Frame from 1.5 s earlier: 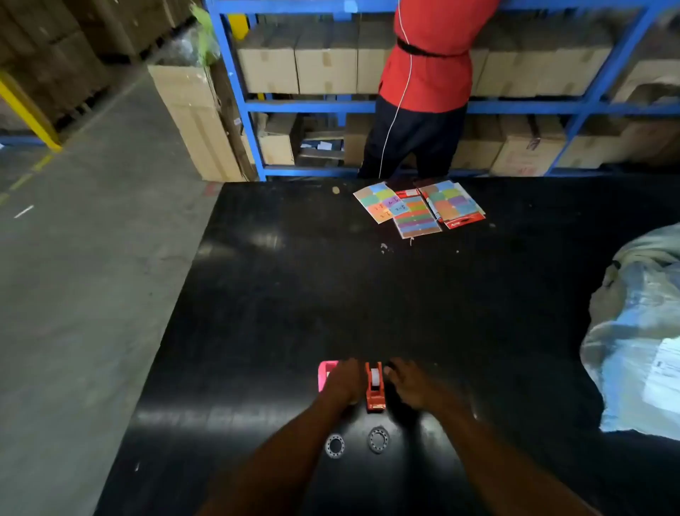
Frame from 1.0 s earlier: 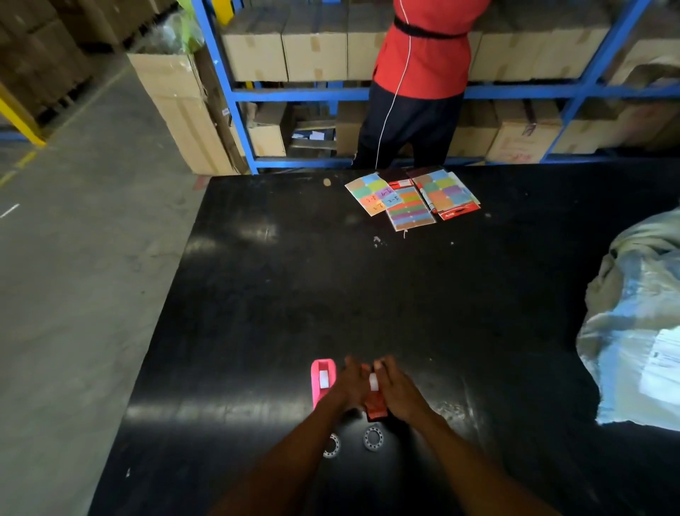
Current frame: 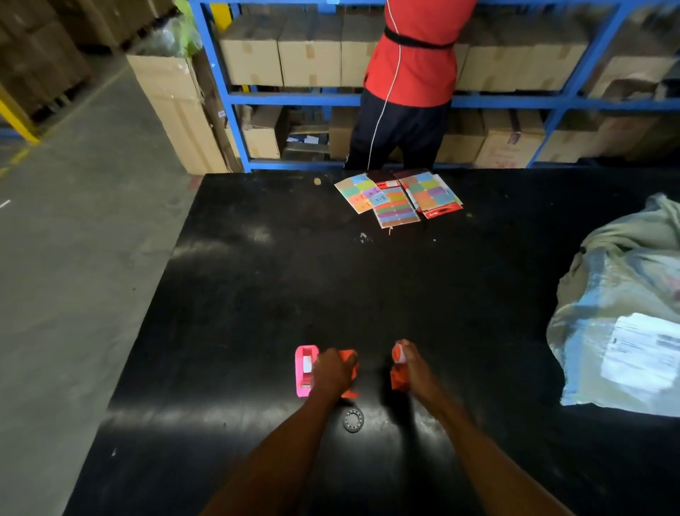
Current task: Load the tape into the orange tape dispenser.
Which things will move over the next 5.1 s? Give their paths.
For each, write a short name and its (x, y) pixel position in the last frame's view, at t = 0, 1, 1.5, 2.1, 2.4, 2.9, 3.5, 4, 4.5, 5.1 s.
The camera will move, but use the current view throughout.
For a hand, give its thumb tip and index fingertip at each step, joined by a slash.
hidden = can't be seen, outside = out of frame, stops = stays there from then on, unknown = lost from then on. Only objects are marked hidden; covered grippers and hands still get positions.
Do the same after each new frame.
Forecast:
orange tape dispenser body: (399, 368) (396, 375) (429, 384) (432, 384) (404, 398) (403, 396) (395, 399) stops
orange dispenser side half: (350, 370) (366, 388) stops
small clear tape roll: (353, 420) (353, 420) (353, 420) (352, 420) (352, 419) (386, 387) stops
thin whitish tape roll: (397, 353) (393, 364) (395, 386) (404, 396) hidden hidden hidden hidden hidden hidden
left hand: (355, 352)/(342, 365) (394, 364)/(397, 363) (402, 391)/(401, 384) (386, 405)/(378, 387) (366, 434)/(355, 407) (391, 393)/(389, 381) (386, 377)/(391, 375) (396, 394)/(390, 379) (389, 383)/(391, 377) (389, 375)/(388, 375)
right hand: (395, 343)/(391, 358) (395, 362)/(386, 352) (436, 368)/(431, 357) (435, 369)/(427, 357) (407, 378)/(401, 368) (403, 379)/(399, 365) (395, 377)/(385, 365) (397, 379)/(389, 363) (398, 381)/(390, 366) (398, 385)/(389, 376)

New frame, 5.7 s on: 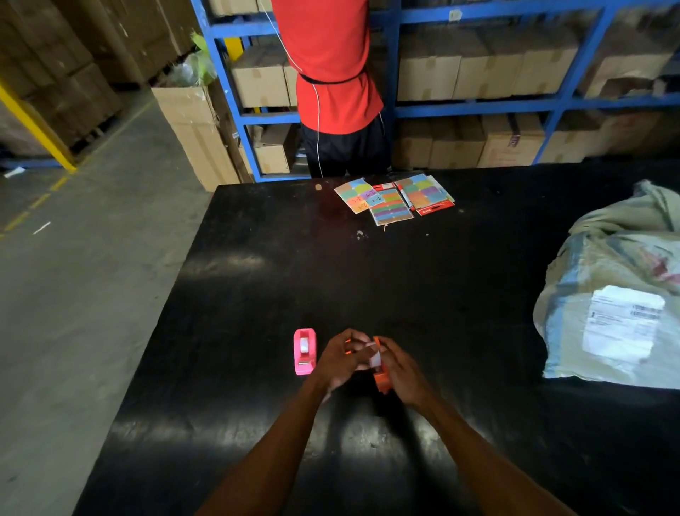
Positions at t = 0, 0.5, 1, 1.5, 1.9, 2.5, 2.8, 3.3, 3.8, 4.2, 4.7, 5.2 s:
orange tape dispenser body: (381, 366) (374, 363) (380, 355) (378, 353) (390, 348) (385, 348) (379, 345) (370, 347) (362, 340) (357, 342) (346, 342) (343, 345)
orange dispenser side half: (347, 349) (347, 349) (347, 349) (347, 349) (347, 332) (361, 325) (356, 336) (354, 345) (347, 340) (339, 345) (326, 348) (321, 352)
small clear tape roll: (375, 356) (366, 337) (370, 342) (374, 340) (387, 335) (382, 336) (376, 332) (369, 334) (361, 328) (354, 330) (345, 328) (342, 330)
left hand: (377, 348)/(371, 345) (363, 335)/(362, 335) (374, 336)/(370, 343) (365, 327)/(368, 339) (355, 357)/(337, 343) (366, 347)/(357, 323) (363, 349)/(361, 322) (362, 354)/(362, 327) (359, 352)/(356, 320) (359, 352)/(352, 324) (349, 351)/(343, 321) (346, 353)/(340, 325)
right hand: (381, 348)/(374, 340) (378, 347)/(375, 343) (383, 338)/(380, 327) (381, 333)/(376, 328) (395, 332)/(388, 324) (390, 329)/(384, 323) (382, 323)/(377, 317) (377, 327)/(367, 324) (369, 317)/(365, 311) (364, 334)/(362, 317) (346, 336)/(345, 325) (343, 336)/(343, 326)

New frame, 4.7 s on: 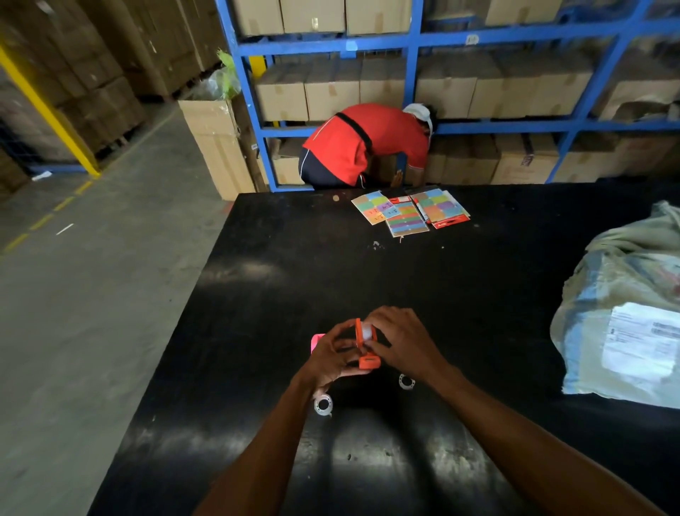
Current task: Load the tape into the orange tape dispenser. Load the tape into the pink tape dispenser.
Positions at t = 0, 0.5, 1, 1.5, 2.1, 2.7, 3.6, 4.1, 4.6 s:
orange tape dispenser body: (368, 346) (365, 348) (360, 341) (358, 333) (359, 340) (367, 352) (365, 356) (360, 358) (362, 341)
orange dispenser side half: (360, 344) (357, 346) (352, 339) (350, 333) (351, 340) (361, 352) (359, 358) (359, 361) (357, 340)
small clear tape roll: (367, 332) (363, 335) (357, 327) (356, 323) (356, 330) (366, 341) stops
left hand: (371, 355)/(364, 326) (367, 357)/(361, 330) (363, 350)/(355, 323) (360, 342)/(351, 317) (357, 351)/(352, 324) (358, 361)/(358, 355) (355, 362)/(357, 356) (319, 343)/(321, 330) (320, 375)/(313, 333)
right hand: (368, 340)/(367, 330) (365, 340)/(364, 330) (365, 336)/(366, 337) (362, 357)/(362, 358) (376, 344)/(373, 340) (373, 358)/(368, 349) (367, 348)/(365, 349) (356, 339)/(356, 341) (322, 350)/(321, 341)

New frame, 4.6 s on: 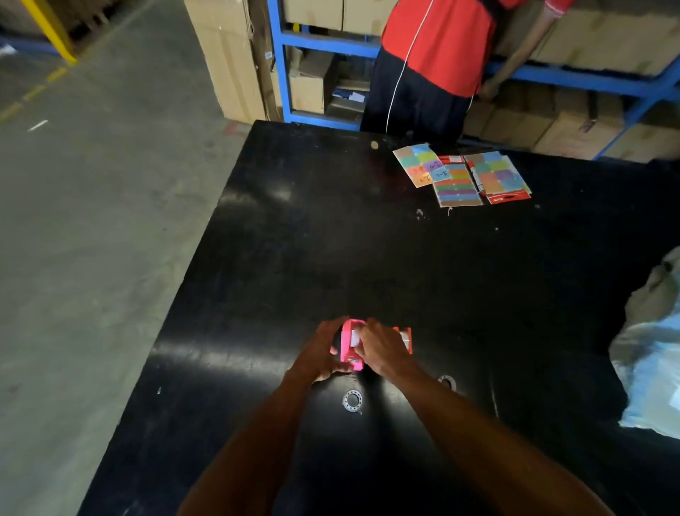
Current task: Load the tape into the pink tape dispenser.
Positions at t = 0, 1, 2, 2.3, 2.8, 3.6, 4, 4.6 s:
thin whitish tape roll: (355, 337) (354, 338) (363, 374) (359, 369) (357, 362) (355, 360) (383, 384) (382, 395)
small clear plastic spindle: hidden (342, 340) (352, 375) (350, 373) (347, 363) (344, 360) (337, 366) (333, 366)
left hand: (354, 372)/(347, 319) (346, 345)/(346, 338) (352, 383)/(355, 374) (350, 376)/(355, 370) (348, 369)/(349, 363) (346, 363)/(350, 362) (337, 364)/(339, 362) (330, 368)/(331, 367)
right hand: (357, 342)/(355, 330) (350, 348)/(356, 345) (359, 387)/(365, 384) (359, 385)/(361, 369) (357, 377)/(360, 353) (355, 371)/(361, 346) (379, 395)/(381, 380) (361, 409)/(369, 384)

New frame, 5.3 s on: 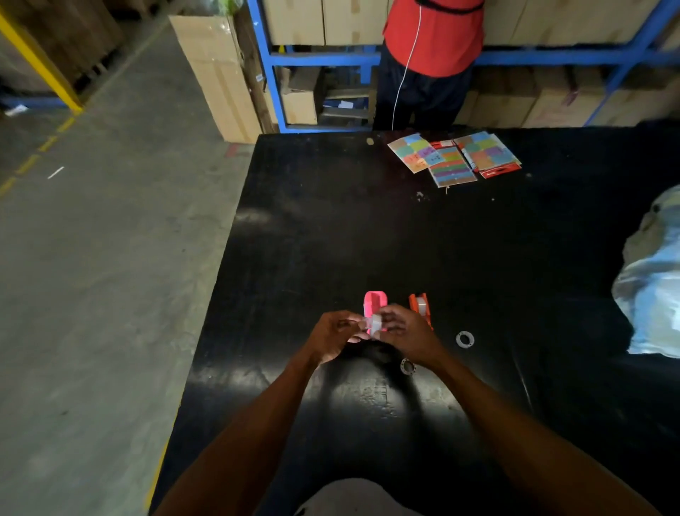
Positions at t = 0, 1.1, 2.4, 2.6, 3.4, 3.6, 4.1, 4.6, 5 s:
small clear tape roll: (374, 326) (376, 328) (376, 308) stops
left hand: (365, 325)/(365, 325) (367, 330)/(366, 327) (367, 315)/(370, 295) (366, 315)/(370, 294) (369, 314)/(369, 295) (369, 313)/(368, 294) (367, 315)/(368, 296) (372, 314)/(370, 294) (367, 318)/(368, 296)
right hand: (373, 338)/(374, 317) (375, 336)/(372, 320) (376, 307)/(377, 301) (375, 307)/(374, 299) (377, 306)/(378, 304) (379, 298)/(379, 303) (381, 321)/(380, 323) (380, 336)/(383, 336) (384, 348)/(381, 340)

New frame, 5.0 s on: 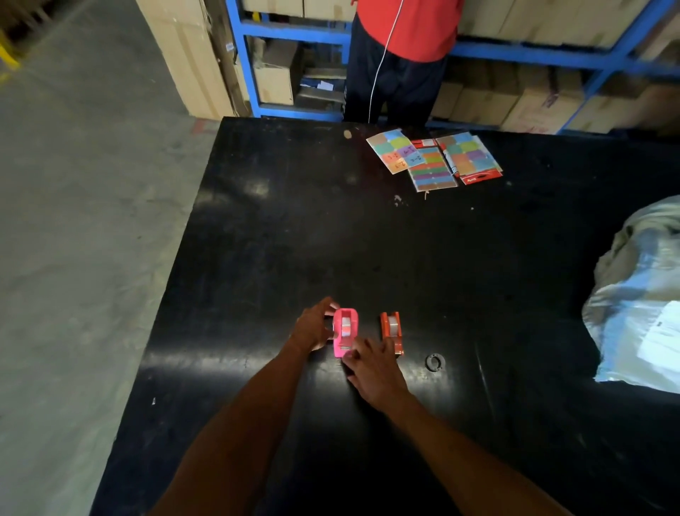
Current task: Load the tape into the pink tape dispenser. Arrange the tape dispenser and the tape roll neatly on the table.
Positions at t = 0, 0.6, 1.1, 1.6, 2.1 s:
thin whitish tape roll: (435, 362) (435, 362) (437, 378) (359, 335) (308, 334)
thin whitish tape roll: (376, 392) (376, 392) (382, 392) (304, 331) (290, 334)
left hand: (334, 339)/(337, 313) (398, 362)/(393, 352) (389, 399)/(390, 386) (311, 341)/(308, 331) (292, 341)/(293, 327)
right hand: (351, 374)/(349, 364) (441, 379)/(437, 348) (443, 384)/(437, 373) (356, 347)/(355, 329) (312, 335)/(310, 329)

